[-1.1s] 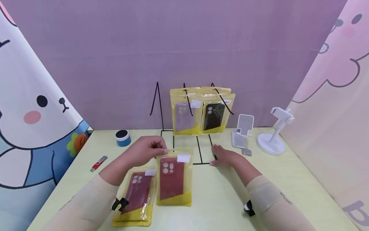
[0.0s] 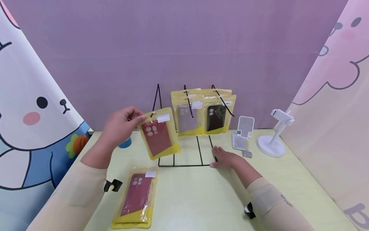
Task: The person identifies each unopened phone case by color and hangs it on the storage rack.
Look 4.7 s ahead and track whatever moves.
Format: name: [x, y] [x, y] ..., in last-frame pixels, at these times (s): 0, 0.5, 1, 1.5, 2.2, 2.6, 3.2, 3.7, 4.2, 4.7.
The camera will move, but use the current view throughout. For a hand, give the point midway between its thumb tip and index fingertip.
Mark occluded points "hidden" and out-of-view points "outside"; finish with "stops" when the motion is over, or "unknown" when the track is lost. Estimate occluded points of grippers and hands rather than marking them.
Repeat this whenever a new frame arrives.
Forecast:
red phone case in yellow pouch: [159, 134] [158, 126] [157, 115] [159, 110] stops
left hand: [143, 117] [142, 107] [143, 98] [144, 94] [143, 91] [142, 110] [143, 166] [138, 173] [135, 172] [135, 167]

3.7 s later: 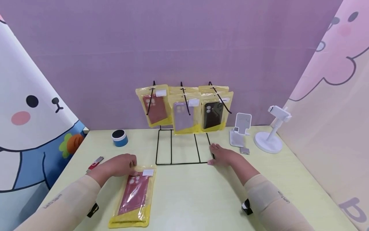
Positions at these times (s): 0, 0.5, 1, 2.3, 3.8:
red phone case in yellow pouch: [134, 196] [134, 196] [134, 196] [153, 146] [156, 123]
left hand: [135, 172] [132, 171] [131, 167] [137, 134] [141, 106]

